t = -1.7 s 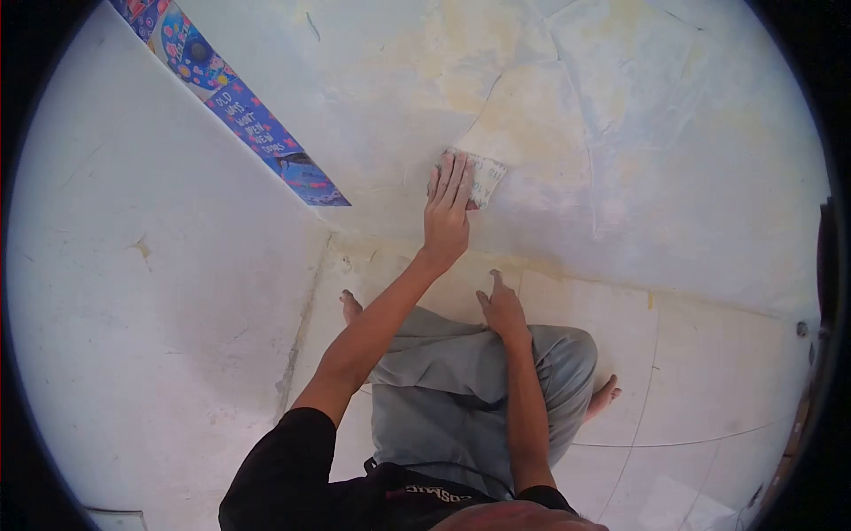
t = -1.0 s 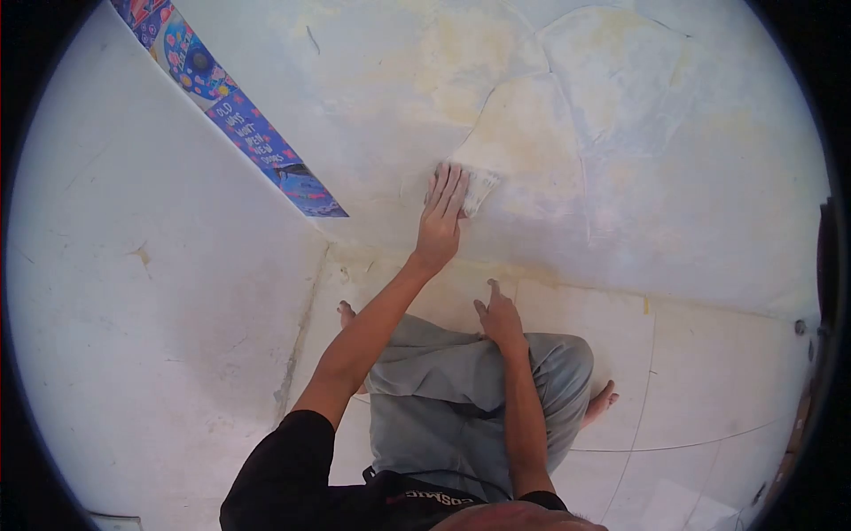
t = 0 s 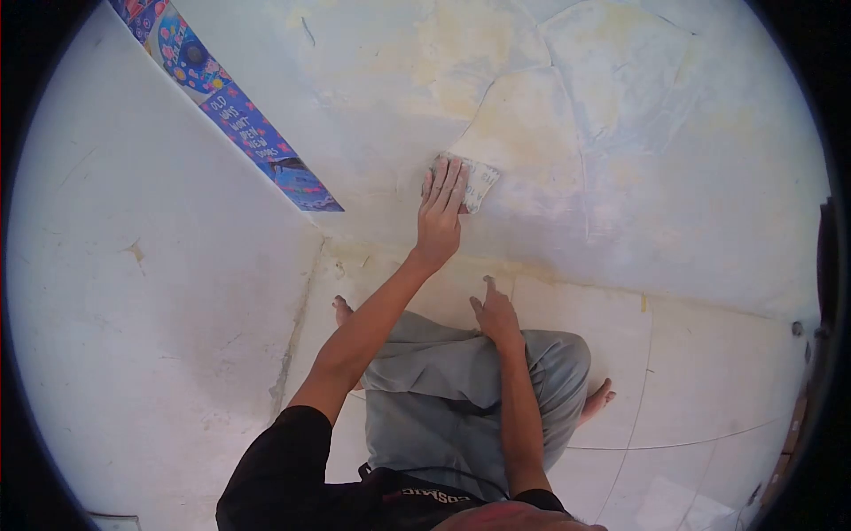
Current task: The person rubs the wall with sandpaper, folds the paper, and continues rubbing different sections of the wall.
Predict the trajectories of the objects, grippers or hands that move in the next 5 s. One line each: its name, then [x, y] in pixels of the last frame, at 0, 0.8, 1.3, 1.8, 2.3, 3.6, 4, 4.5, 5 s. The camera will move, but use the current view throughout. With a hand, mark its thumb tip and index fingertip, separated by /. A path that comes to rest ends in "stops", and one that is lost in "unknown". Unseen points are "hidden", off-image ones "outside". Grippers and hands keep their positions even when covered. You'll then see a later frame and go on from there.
sandpaper sheet: [465, 183] [472, 180] [453, 188] [456, 174] [446, 188] [450, 191] [455, 182] [453, 185] [451, 188]
left hand: [458, 197]/[465, 160] [464, 199]/[470, 162] [447, 201]/[453, 166] [448, 196]/[454, 158] [443, 202]/[448, 166] [447, 204]/[450, 168] [452, 197]/[453, 158] unknown

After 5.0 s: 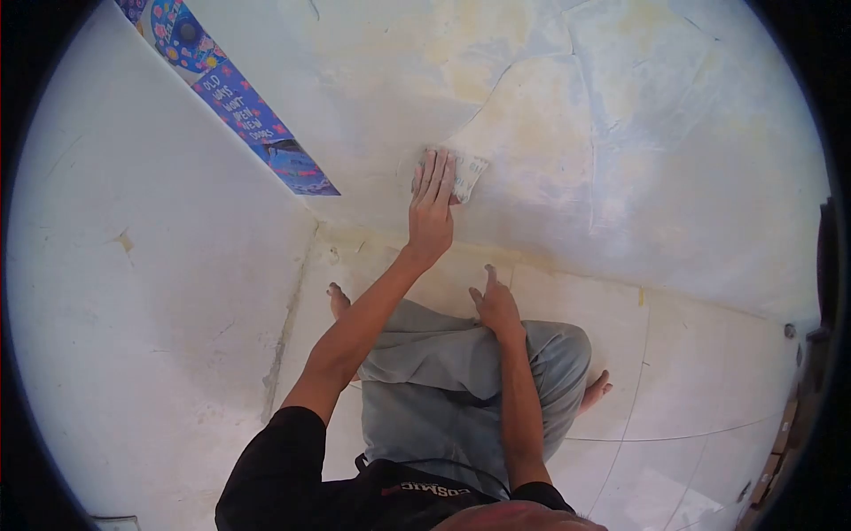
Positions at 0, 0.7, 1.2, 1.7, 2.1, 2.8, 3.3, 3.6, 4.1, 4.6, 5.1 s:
sandpaper sheet: [456, 174] [459, 172] [459, 177] [457, 181] [466, 176] [489, 277] [549, 194] [540, 184] [527, 194] [557, 176] [539, 196]
left hand: [448, 190]/[453, 150] [449, 188]/[458, 148] [453, 196]/[456, 159] [452, 194]/[458, 157] [457, 192]/[465, 154] [488, 267]/[495, 252] [487, 250]/[490, 251] [478, 248]/[481, 250] stops
right hand: [473, 287]/[491, 261] [471, 288]/[490, 262] [471, 288]/[490, 263] [472, 289]/[491, 262] [471, 288]/[489, 263] [494, 254]/[496, 259] [534, 199]/[552, 171] [507, 186]/[536, 161] [495, 199]/[520, 168] [519, 177]/[551, 148] [507, 191]/[537, 163]

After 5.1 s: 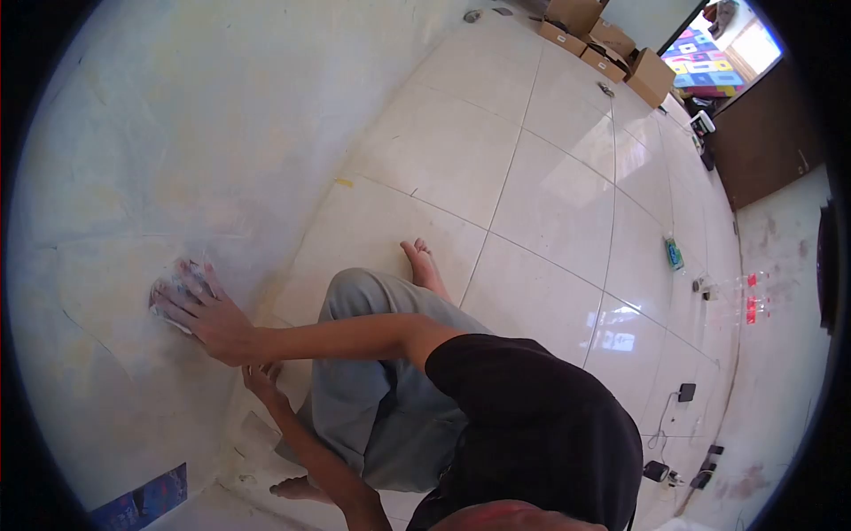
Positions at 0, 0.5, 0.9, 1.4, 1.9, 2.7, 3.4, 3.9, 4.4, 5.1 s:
sandpaper sheet: [185, 295] [165, 273] [186, 258] [163, 281] [171, 278] [211, 295] [283, 308] [289, 302] [288, 304] [278, 316]
left hand: [249, 353]/[251, 349] [256, 350]/[255, 347] [271, 354]/[266, 347] [271, 358]/[268, 354] [290, 354]/[282, 345] [265, 349]/[263, 343] [274, 354]/[272, 348] [277, 358]/[277, 354] [277, 358]/[276, 351] [284, 356]/[281, 349]
right hand: [175, 326]/[154, 288] [155, 313]/[138, 265] [195, 306]/[177, 276] [156, 313]/[139, 267] [172, 305]/[145, 275] [207, 315]/[180, 277] [283, 333]/[264, 302] [287, 332]/[268, 297] [285, 335]/[269, 302] [284, 338]/[265, 310]

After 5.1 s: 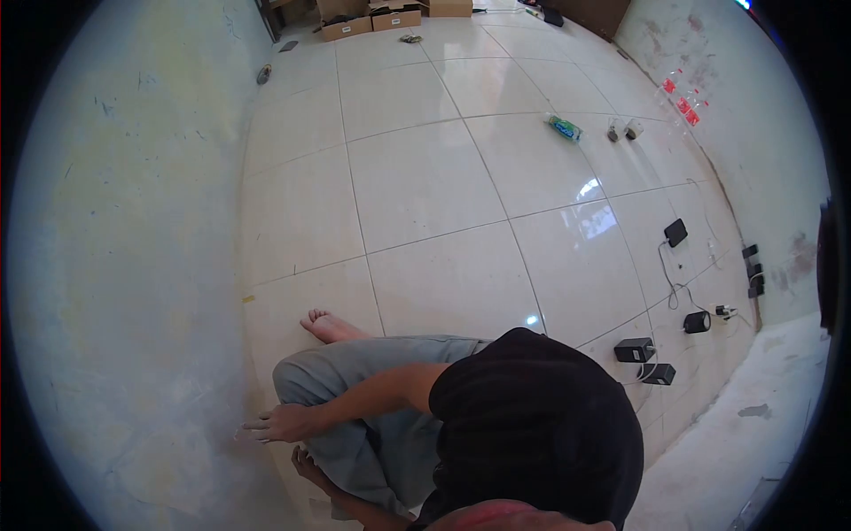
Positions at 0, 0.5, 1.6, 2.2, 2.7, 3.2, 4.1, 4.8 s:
sandpaper sheet: [255, 431] [271, 459] [292, 455] [281, 456] [197, 465] [184, 459] [203, 469] [180, 462]
left hand: [300, 448]/[298, 444] [283, 463]/[278, 450] [284, 462]/[277, 456] [269, 462]/[260, 455] [263, 466]/[260, 459] stops
right hand: [269, 442]/[245, 433] [266, 450]/[270, 453] [274, 446]/[270, 440] [265, 461]/[262, 454] [214, 472]/[184, 468] [213, 481]/[180, 469] [220, 480]/[194, 464] [204, 489]/[179, 468]

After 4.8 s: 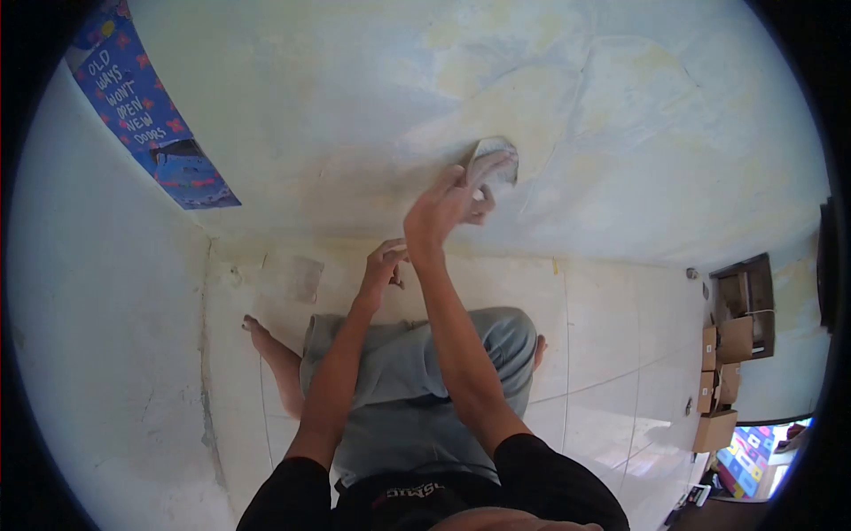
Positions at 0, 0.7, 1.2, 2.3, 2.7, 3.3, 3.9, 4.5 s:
sandpaper sheet: [493, 165] [466, 172] [444, 176] [428, 176] [470, 162] [431, 270] [416, 290] [419, 281]
left hand: [400, 245]/[404, 240] [402, 247]/[405, 241] [396, 246]/[398, 237] [398, 245]/[400, 241] [399, 246]/[400, 242] [413, 261]/[421, 265] [405, 274]/[403, 267] [403, 263]/[400, 257]
right hand: [437, 172]/[480, 151] [439, 179]/[480, 157] [427, 183]/[467, 159] [411, 184]/[447, 150] [418, 182]/[455, 151] [443, 253]/[438, 240] [424, 273]/[423, 267] [430, 262]/[432, 249]

